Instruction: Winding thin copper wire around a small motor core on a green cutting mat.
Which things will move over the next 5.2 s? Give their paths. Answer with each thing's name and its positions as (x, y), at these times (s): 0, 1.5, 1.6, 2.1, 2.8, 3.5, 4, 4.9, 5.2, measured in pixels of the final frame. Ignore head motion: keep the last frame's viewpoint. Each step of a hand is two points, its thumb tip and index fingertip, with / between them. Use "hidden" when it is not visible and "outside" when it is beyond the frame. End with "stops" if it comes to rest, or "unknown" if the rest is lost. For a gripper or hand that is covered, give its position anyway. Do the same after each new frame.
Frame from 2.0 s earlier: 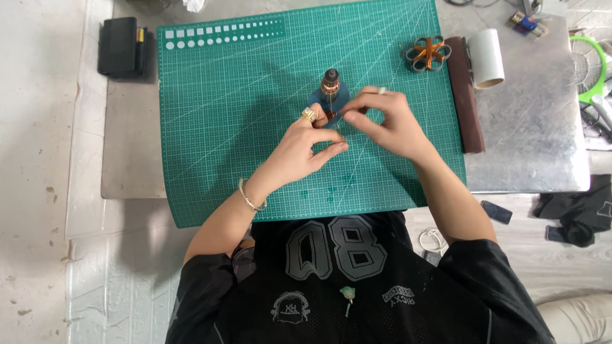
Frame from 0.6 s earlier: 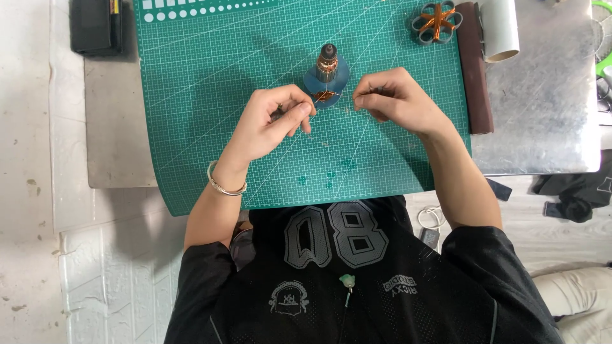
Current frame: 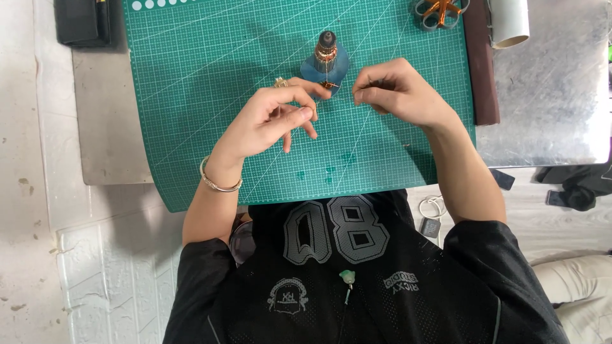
thin copper wire: (335, 101) (364, 39) (354, 37) (321, 93) (318, 64) (320, 71) (326, 62) (317, 66) (318, 71)
left hand: (311, 113)/(315, 121) (309, 84)/(303, 108) (308, 70)/(305, 92) (314, 87)/(328, 69) (307, 72)/(321, 60) (300, 63)/(309, 63) (311, 66)/(308, 64) (313, 72)/(311, 87) (314, 71)/(312, 90)
right hand: (354, 93)/(359, 106) (423, 48)/(437, 68) (412, 74)/(406, 93) (318, 121)/(314, 122) (323, 74)/(322, 66) (334, 77)/(327, 85) (341, 66)/(339, 69) (328, 74)/(313, 61) (322, 76)/(319, 79)

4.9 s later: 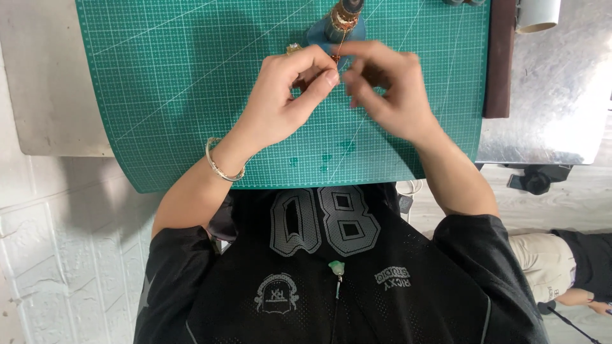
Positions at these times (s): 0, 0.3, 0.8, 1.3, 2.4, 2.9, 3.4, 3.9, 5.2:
left hand: (338, 73)/(330, 89) (339, 72)/(330, 91) (321, 64)/(306, 84) (332, 56)/(327, 57) (348, 77)/(346, 58) (350, 77)/(345, 59) (331, 63)/(341, 55) (331, 64)/(345, 53) (333, 57)/(337, 55)
right hand: (349, 71)/(334, 53) (342, 73)/(337, 75) (374, 71)/(373, 88) (364, 67)/(359, 71) (337, 75)/(343, 77) (336, 66)/(346, 71) (344, 67)/(347, 71) (338, 69)/(335, 63) (344, 52)/(348, 59)

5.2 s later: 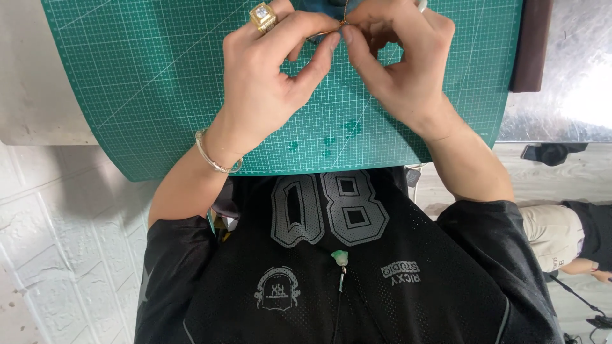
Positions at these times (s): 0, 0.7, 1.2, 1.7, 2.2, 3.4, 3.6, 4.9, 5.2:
left hand: (332, 31)/(336, 28) (334, 22)/(339, 24) (326, 24)/(328, 24) (331, 26)/(333, 24) (339, 32)/(342, 36) (330, 38)/(320, 36) (322, 40)/(315, 40) (329, 18)/(330, 29) (320, 16)/(326, 29)
right hand: (345, 23)/(351, 32) (363, 34)/(363, 43) (379, 40)/(377, 47) (357, 25)/(364, 26) (348, 30)/(350, 29) (344, 30)/(345, 32) (356, 20)/(356, 21) (348, 26)/(351, 34) (361, 35)/(354, 32)

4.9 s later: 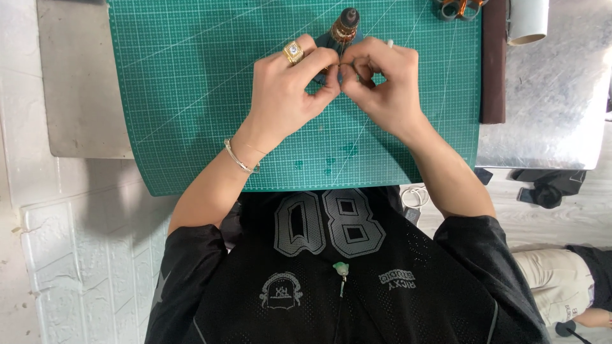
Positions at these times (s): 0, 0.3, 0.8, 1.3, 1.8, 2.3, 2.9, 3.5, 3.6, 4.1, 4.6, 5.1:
blue motor core with copper windings: (342, 34) (342, 34) (342, 34) (342, 34) (342, 34) (342, 34) (342, 34) (342, 34) (342, 34) (411, 1) (407, 16) outside
thin copper wire: (341, 64) (343, 66) (333, 64) (343, 82) (385, 71) (403, 74) (435, 87) (473, 79) (468, 77) (456, 49) (460, 47) (457, 54)
left hand: (331, 60)/(331, 67) (324, 59)/(329, 67) (301, 54)/(302, 61) (281, 66)/(281, 74) (223, 84)/(228, 89) (149, 109)/(152, 112) (63, 150)/(68, 146) (276, 56)/(285, 41) (324, 60)/(325, 37) (410, 27)/outside outside (398, 13)/outside
right hand: (345, 67)/(347, 71) (355, 75)/(349, 71) (378, 74)/(377, 78) (408, 80)/(409, 86) (462, 87)/(459, 85) (529, 100)/(528, 94) (596, 124)/(593, 112) (596, 141)/(595, 135) (596, 140)/(594, 136) (569, 144)/(569, 143) (565, 144)/(564, 144) (569, 150)/(566, 146)

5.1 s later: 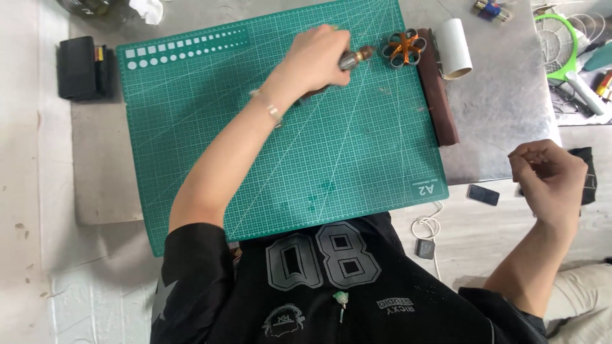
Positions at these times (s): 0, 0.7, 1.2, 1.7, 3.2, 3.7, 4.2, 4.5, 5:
blue motor core with copper windings: (337, 65) (273, 85) (266, 97) stops
thin copper wire: (402, 99) (384, 110) (376, 126) (313, 113) (285, 91) (286, 95) (288, 105) (287, 104) (283, 99)
left hand: (343, 79)/(339, 66) (273, 87)/(270, 57) (291, 81)/(296, 84) (285, 86)/(292, 91) (270, 101)/(276, 100) (277, 104)/(279, 102) (287, 108)/(287, 104) (287, 111)/(288, 102) (272, 106)/(277, 107)
right hand: (517, 162)/(513, 159) (482, 164)/(478, 161) (468, 166)/(465, 165) (496, 154)/(491, 157) (304, 91)/(298, 91) (305, 96)/(297, 91) (297, 113)/(289, 103) (296, 117)/(287, 105) (308, 95)/(301, 93)

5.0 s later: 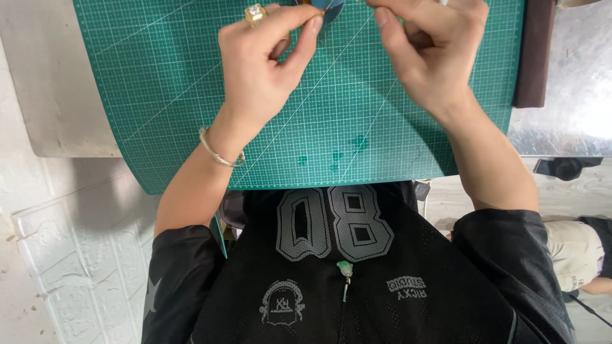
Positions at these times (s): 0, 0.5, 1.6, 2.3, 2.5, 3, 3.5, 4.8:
thin copper wire: (335, 6) (340, 52) (343, 4) (334, 8) (334, 10) outside outside (340, 17)
left hand: (316, 17)/(322, 19) (334, 51)/(346, 59) (327, 21)/(326, 31) (319, 9)/(323, 7) (317, 8)/outside (307, 5)/(313, 11) (294, 49)/(298, 66) (325, 21)/(325, 15)
right hand: (381, 6)/outside (333, 41)/(333, 62) (349, 4)/(357, 32) outside/(396, 37) outside/(390, 37) outside/(358, 1) outside/(364, 13) (362, 5)/(354, 26)

